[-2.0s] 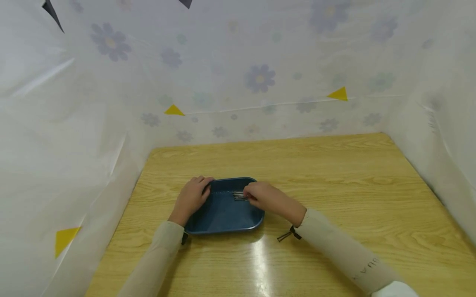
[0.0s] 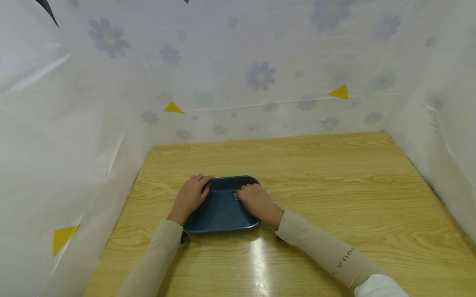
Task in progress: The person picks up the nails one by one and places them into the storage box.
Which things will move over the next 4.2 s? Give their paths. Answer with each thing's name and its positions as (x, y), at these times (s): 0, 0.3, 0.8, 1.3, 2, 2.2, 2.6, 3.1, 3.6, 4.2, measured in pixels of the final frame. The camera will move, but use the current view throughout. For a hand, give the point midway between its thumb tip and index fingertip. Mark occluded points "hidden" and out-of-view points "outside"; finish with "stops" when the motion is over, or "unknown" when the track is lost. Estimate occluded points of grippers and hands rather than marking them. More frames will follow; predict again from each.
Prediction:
dark metal nail: (284, 235) (284, 235) (284, 235) (284, 235) (284, 235) (284, 235) (285, 235) (285, 237) (286, 239) (283, 225)
right hand: (243, 197) (244, 197) (244, 196) (243, 198) (269, 207) (283, 216) (289, 235) (288, 239) (291, 240) (286, 227)

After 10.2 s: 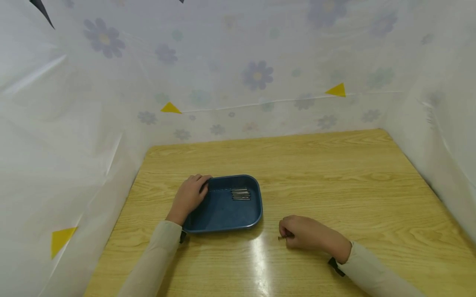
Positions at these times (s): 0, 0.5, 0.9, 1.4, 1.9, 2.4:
dark metal nail: (283, 238) (281, 227) (273, 210) (257, 202) (242, 200) (238, 201)
right hand: (289, 240) (286, 229) (275, 212) (257, 204) (244, 201) (239, 202)

